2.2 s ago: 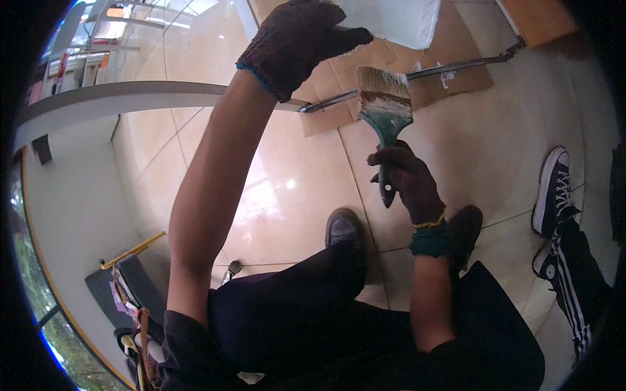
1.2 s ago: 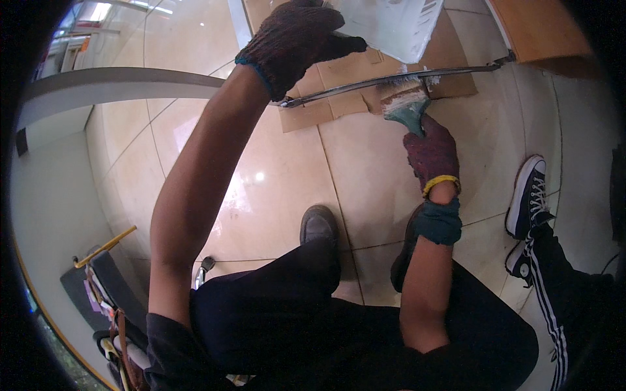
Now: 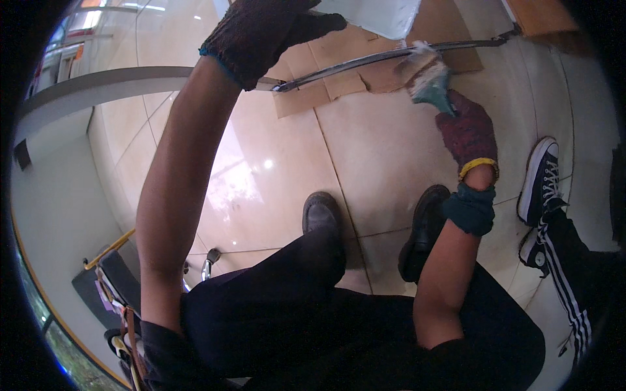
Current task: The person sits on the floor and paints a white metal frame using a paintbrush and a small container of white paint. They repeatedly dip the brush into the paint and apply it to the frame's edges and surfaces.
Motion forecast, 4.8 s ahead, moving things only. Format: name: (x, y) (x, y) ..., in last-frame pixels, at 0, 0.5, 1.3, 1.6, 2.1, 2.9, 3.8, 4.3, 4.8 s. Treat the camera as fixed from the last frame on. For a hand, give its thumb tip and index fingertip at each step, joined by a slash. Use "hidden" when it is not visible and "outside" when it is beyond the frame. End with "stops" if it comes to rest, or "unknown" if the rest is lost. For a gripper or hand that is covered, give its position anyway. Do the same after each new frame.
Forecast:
wide paintbrush with green handle: (430, 86) (420, 87) (426, 92) (395, 96) (435, 88) outside outside (466, 2) (451, 7)
clear plastic tray of white paint: (374, 14) (383, 29) (386, 21) (363, 9) outside outside outside (391, 3) (380, 17)
left hand: (332, 20)/(312, 11) (336, 9)/(320, 7) (332, 8)/outside (323, 8)/outside outside (318, 9)/(291, 5) (365, 17)/(347, 9) (385, 51)/(377, 52) (383, 68)/(376, 67)
right hand: (442, 112)/(446, 92) (423, 122)/(429, 103) (421, 125)/(434, 103) (405, 135)/(413, 109) (488, 113)/(455, 105) (569, 38)/(552, 16) unknown

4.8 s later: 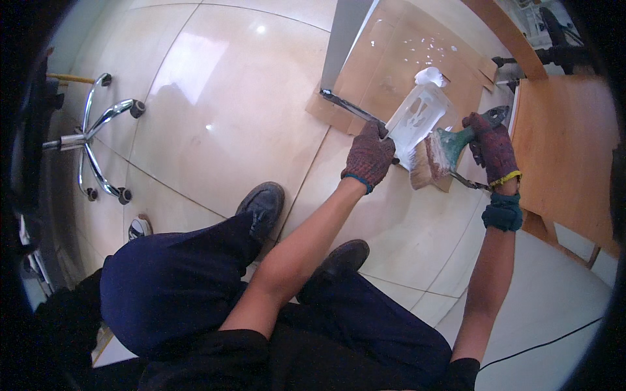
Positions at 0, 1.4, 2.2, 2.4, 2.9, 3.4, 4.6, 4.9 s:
wide paintbrush with green handle: (452, 147) (460, 152) (469, 145) (466, 144) (475, 130) (472, 129) (484, 137) (476, 132)
clear plastic tray of white paint: (415, 119) (415, 132) (407, 130) (411, 129) (409, 130) (408, 127) (381, 49) (383, 52)
left hand: (390, 142)/(384, 138) (386, 143)/(380, 138) (376, 138)/(367, 132) (377, 139)/(369, 133) (376, 139)/(370, 133) (372, 135)/(368, 129) (367, 78)/(342, 73) (366, 83)/(350, 72)
right hand: (473, 114)/(466, 127) (487, 128)/(476, 132) (500, 130)/(487, 128) (497, 128)/(483, 128) (505, 122)/(493, 118) (506, 122)/(492, 120) (514, 145)/(505, 136) (510, 136)/(498, 128)

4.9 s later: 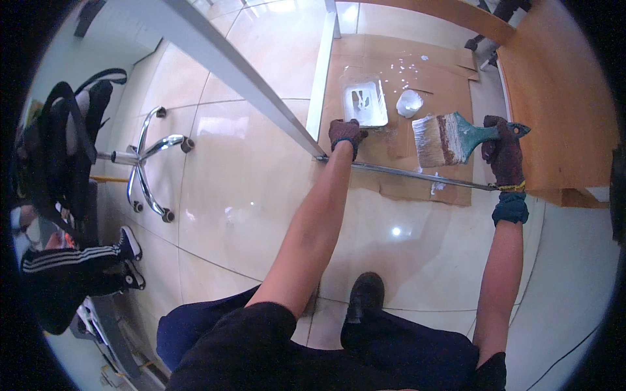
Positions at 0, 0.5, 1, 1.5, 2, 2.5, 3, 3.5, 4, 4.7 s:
wide paintbrush with green handle: (465, 137) (403, 163) (359, 186) (464, 170) (471, 165) (467, 166) (466, 161) (382, 193) (347, 183) (331, 191)
clear plastic tray of white paint: (365, 102) (363, 106) (363, 106) (363, 106) (367, 107) (377, 103) (322, 194) (261, 228) (260, 223) (269, 225)
left hand: (365, 135)/(351, 130) (294, 203)/(294, 198) (323, 189)/(320, 194) (362, 110)/(359, 110) (354, 113)/(346, 109) (368, 112)/(360, 109) (288, 211)/(289, 199) (250, 254)/(244, 247) (253, 240)/(249, 241) (262, 243)/(259, 244)
right hand: (500, 121)/(485, 121) (434, 154)/(426, 147) (376, 195)/(371, 180) (492, 184)/(490, 170) (501, 182)/(498, 168) (498, 178)/(495, 165) (496, 173)/(495, 159) (401, 204)/(394, 188) (361, 199)/(353, 184) (343, 215)/(334, 199)

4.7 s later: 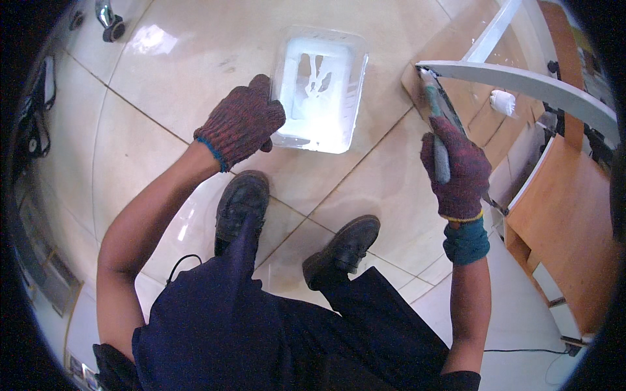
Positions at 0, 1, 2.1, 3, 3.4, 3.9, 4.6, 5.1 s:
wide paintbrush with green handle: (434, 108) (439, 103) (444, 100) (452, 110) (453, 111) (459, 110) (454, 114) (452, 111)
clear plastic tray of white paint: (319, 90) (326, 96) (326, 99) (330, 110) (332, 111) (334, 111) (337, 116) (336, 116)
left hand: (280, 109)/(265, 106) (286, 120)/(268, 116) (288, 115)/(272, 116) (292, 129)/(274, 124) (294, 127)/(277, 122) (291, 137)/(282, 140) (298, 139)/(282, 125) (298, 134)/(282, 126)
right hand: (428, 140)/(435, 120) (424, 137)/(431, 119) (441, 142)/(442, 120) (449, 161)/(449, 135) (452, 160)/(448, 133) (458, 159)/(451, 126) (448, 159)/(446, 137) (444, 158)/(442, 135)

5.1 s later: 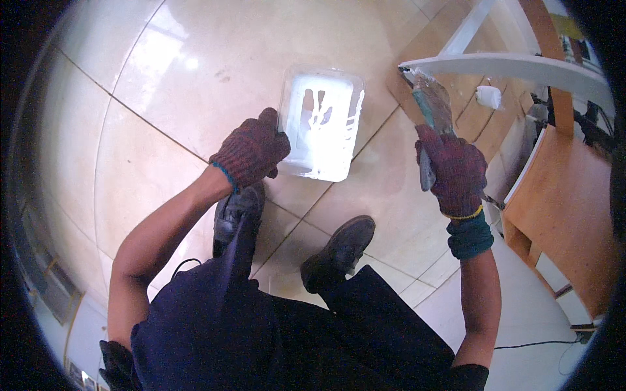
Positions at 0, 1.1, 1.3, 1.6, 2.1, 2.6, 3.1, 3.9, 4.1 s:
wide paintbrush with green handle: (430, 109) (438, 103) (429, 104) (431, 105) (416, 107) (411, 95) (407, 101) (421, 106) (417, 97)
right hand: (426, 154)/(422, 133) (430, 144)/(433, 120) (424, 148)/(425, 125) (423, 151)/(423, 127) (414, 141)/(420, 117) (408, 116)/(415, 97) (408, 135)/(411, 118) (414, 139)/(418, 122) (413, 127)/(417, 110)

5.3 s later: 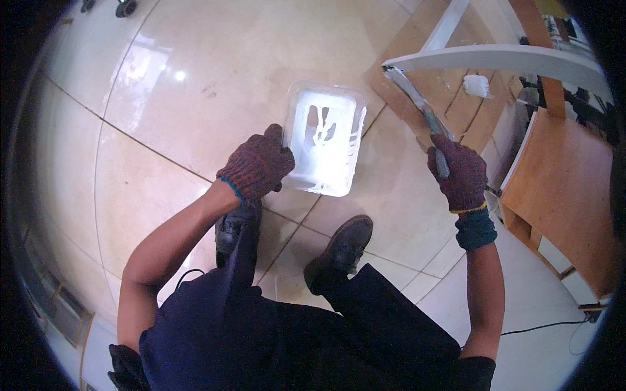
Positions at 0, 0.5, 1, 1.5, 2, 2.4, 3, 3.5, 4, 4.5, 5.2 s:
wide paintbrush with green handle: (430, 122) (416, 119) (415, 117) (413, 117) (412, 114) (456, 160) (424, 143) (423, 134) (450, 170) (460, 206) (457, 190)
clear plastic tray of white paint: (325, 138) (322, 139) (321, 138) (318, 136) (316, 135) (313, 133) (308, 127) (313, 129) (335, 125) (387, 133) (448, 126)
left hand: (290, 154)/(276, 151) (288, 157)/(275, 153) (286, 159)/(272, 152) (283, 158)/(269, 148) (284, 160)/(272, 150) (281, 151)/(268, 145) (274, 142)/(261, 136) (281, 138)/(268, 132) (303, 126)/(296, 119) (357, 132)/(347, 124) (426, 118)/(419, 106)
right hand: (433, 155)/(436, 137) (413, 150)/(411, 129) (418, 151)/(416, 129) (416, 148)/(412, 127) (416, 145)/(422, 125) (459, 172)/(464, 162) (449, 148)/(442, 145) (445, 138)/(438, 137) (461, 177)/(467, 174) (469, 235)/(480, 223) (441, 232)/(446, 221)

